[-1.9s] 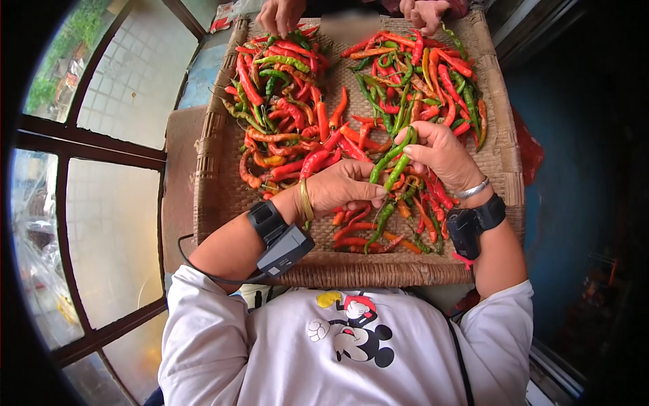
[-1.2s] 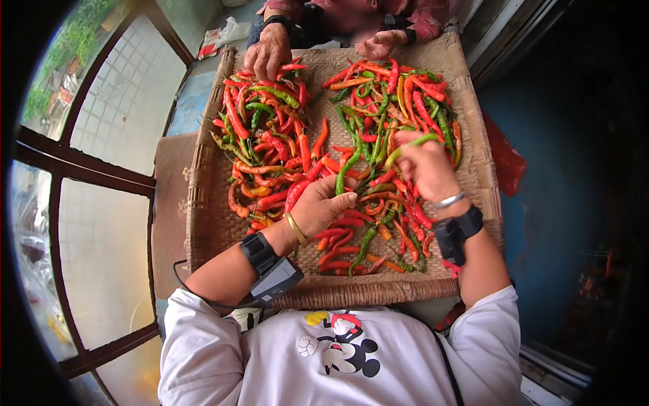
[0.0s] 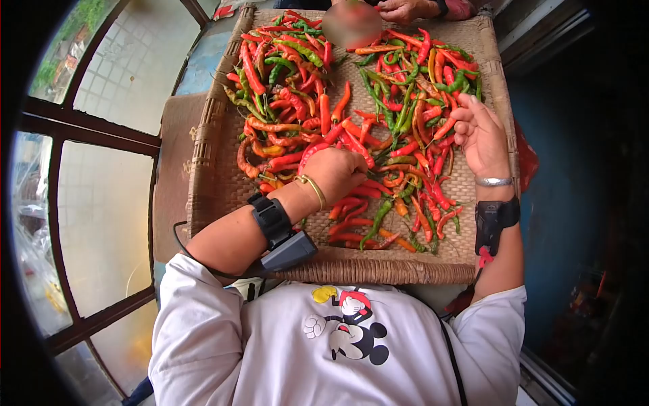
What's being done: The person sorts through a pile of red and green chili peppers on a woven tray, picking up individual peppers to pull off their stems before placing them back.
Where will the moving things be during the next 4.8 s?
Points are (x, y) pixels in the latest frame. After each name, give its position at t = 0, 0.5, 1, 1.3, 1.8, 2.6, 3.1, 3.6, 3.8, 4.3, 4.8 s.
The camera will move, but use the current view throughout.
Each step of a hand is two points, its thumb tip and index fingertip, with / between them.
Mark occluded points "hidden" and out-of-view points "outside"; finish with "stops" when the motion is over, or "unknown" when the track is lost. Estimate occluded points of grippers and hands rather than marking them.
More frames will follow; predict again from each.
slender red chili pepper: hidden hidden (345, 203) (355, 207) (384, 99) stops
dark green chili pepper: hidden hidden hidden hidden hidden (378, 176) (378, 167) (373, 154) (377, 144) (395, 134) (394, 135)
curved orange chili pepper: hidden hidden hidden hidden hidden hidden hidden (374, 182) (370, 196) (364, 189) (356, 189)
left hand: (363, 179)/(360, 170) (347, 199)/(332, 193) (366, 156)/(361, 165) (354, 134)/(358, 142) (343, 179)/(337, 176) (350, 175)/(344, 165) (373, 180)/(362, 183) (367, 150)/(375, 151) (381, 171)/(385, 172) (376, 166)/(381, 171) (375, 165)/(375, 166)
right hand: (472, 98)/(460, 99) (383, 166)/(383, 173) (373, 172)/(372, 171) (378, 169)/(386, 175) (448, 109)/(436, 110) (390, 155)/(384, 148) (380, 183)/(376, 155) (382, 160)/(384, 145) (378, 155)/(373, 141) (392, 146)/(386, 135) (393, 138)/(386, 146)

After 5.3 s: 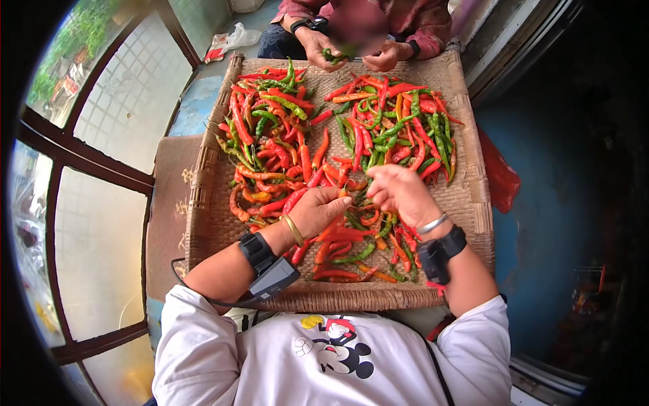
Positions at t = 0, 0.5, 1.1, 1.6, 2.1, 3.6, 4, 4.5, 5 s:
curved orange chili pepper: (333, 223) (350, 209) (443, 126) stops
orange-brown chili pepper: hidden hidden hidden (342, 205) (357, 191) (413, 123) stops
left hand: (350, 200)/(349, 209) (355, 213)/(356, 219) (336, 203)/(335, 200) (331, 212)/(338, 198) (345, 202)/(344, 190) (332, 215)/(332, 210) (357, 234)/(362, 222) (348, 267)/(344, 255) (339, 247)/(336, 241)
right hand: (378, 173)/(369, 175) (353, 198)/(351, 205) (404, 153)/(390, 154) (344, 214)/(350, 206) (364, 180)/(366, 187) (368, 225)/(367, 216) (354, 232)/(353, 217) (361, 211)/(376, 217) (351, 248)/(352, 240)

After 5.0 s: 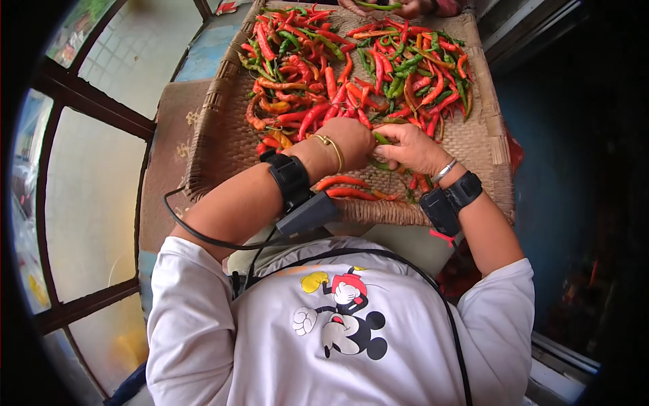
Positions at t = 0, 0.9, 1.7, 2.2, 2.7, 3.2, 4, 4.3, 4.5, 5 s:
smooth green chili pepper: (382, 140) (388, 106) (456, 73) (408, 93) (404, 98) (452, 87) hidden hidden hidden hidden
bumpy light green chili pepper: (377, 162) (372, 101) (446, 69) (389, 95) (389, 100) hidden hidden hidden hidden hidden
twisted green chili pepper: hidden hidden hidden (382, 106) (382, 106) (382, 106) (388, 87) (387, 89) (400, 86) hidden
left hand: (361, 158)/(357, 153) (374, 117)/(378, 109) (363, 134)/(365, 120) (377, 131)/(375, 119) (376, 130)/(371, 130) (364, 133)/(366, 120) (375, 118)/(372, 112) (383, 119)/(385, 129) (381, 118)/(384, 129) (368, 130)/(369, 127)
right hand: (377, 154)/(377, 149) (383, 86)/(377, 92) (448, 62)/(446, 67) (399, 82)/(392, 86) (398, 80)/(391, 83) (392, 100)/(392, 100) (397, 76)/(399, 79) (394, 77)/(397, 85) (410, 72)/(412, 78) (416, 138)/(418, 131)

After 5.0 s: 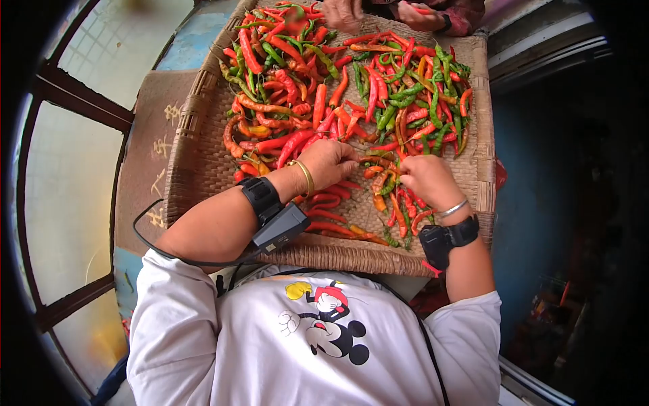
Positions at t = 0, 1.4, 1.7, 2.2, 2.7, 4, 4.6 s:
red-brown and green chili pepper: (400, 158) (401, 135) (434, 114) (437, 117) (406, 137) hidden hidden
small orange chili pepper: hidden hidden hidden hidden (379, 192) (372, 175) (370, 174)
left hand: (354, 167)/(355, 162) (342, 158)/(342, 151) (349, 178)/(361, 171) (353, 170)/(355, 164) (358, 174)/(357, 174) (371, 157)/(370, 162) (369, 151)/(372, 147)
right hand: (403, 179)/(406, 171) (400, 152)/(403, 159) (447, 136)/(451, 138) (444, 134)/(441, 141) (404, 154)/(407, 163) (378, 177)/(384, 175) (365, 172)/(365, 178)

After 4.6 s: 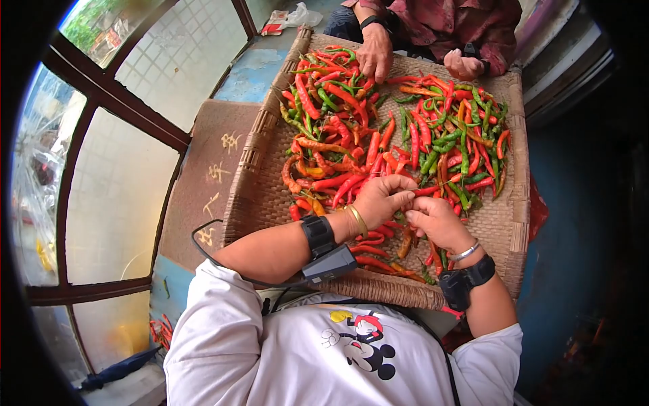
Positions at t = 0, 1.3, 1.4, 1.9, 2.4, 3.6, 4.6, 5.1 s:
small orange chili pepper: (412, 215) (478, 171) (493, 177) (480, 199) stops
short green chili pepper: (422, 224) (422, 224) (422, 224) (423, 224) (423, 224) (465, 182) hidden hidden
left hand: (412, 194)/(414, 191) (406, 184)/(411, 195) (405, 184)/(412, 196) (405, 186)/(415, 188) (411, 204)/(415, 206) (414, 218)/(415, 216) (413, 218)/(417, 213) (412, 209)/(414, 200)
right hand: (407, 214)/(407, 219) (474, 176)/(474, 162) (490, 172)/(495, 157) (407, 214)/(410, 209) (435, 216)/(434, 211) (476, 188)/(473, 181) (434, 212)/(436, 215) (418, 184)/(420, 184)

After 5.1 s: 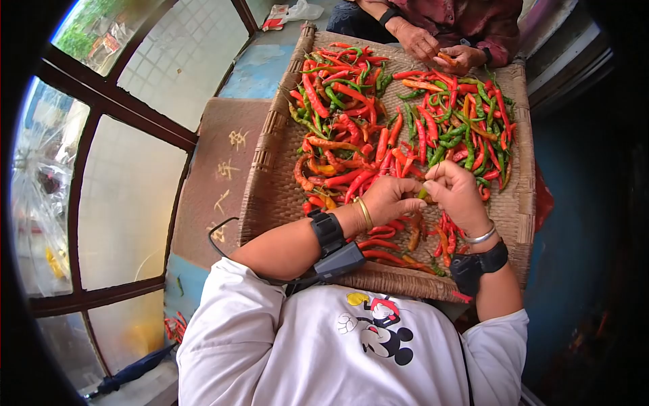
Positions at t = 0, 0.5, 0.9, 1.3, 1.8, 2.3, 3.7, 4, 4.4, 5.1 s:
yellow-green chili pepper: (423, 192) (494, 175) (494, 175) (494, 175) (494, 175) (494, 175) (494, 175) (494, 175) (494, 175) hidden
olive green chili pepper: hidden hidden hidden hidden hidden hidden hidden hidden (413, 177) (494, 141)
left hand: (421, 205)/(423, 196) (358, 127)/(354, 119) (337, 159)/(337, 146) (345, 184)/(339, 172) (350, 189)/(350, 173) (371, 161)/(368, 155) (364, 181)/(359, 177) (367, 170)/(369, 166) (395, 206)/(413, 203) (343, 184)/(341, 175)
right hand: (427, 182)/(429, 181) (507, 158)/(514, 151) (425, 193)/(431, 187) (401, 216)/(404, 209) (399, 217)/(403, 209) (403, 214)/(407, 207) (406, 213)/(408, 206) (408, 211)/(410, 203) (411, 193)/(406, 203) (484, 153)/(477, 145)

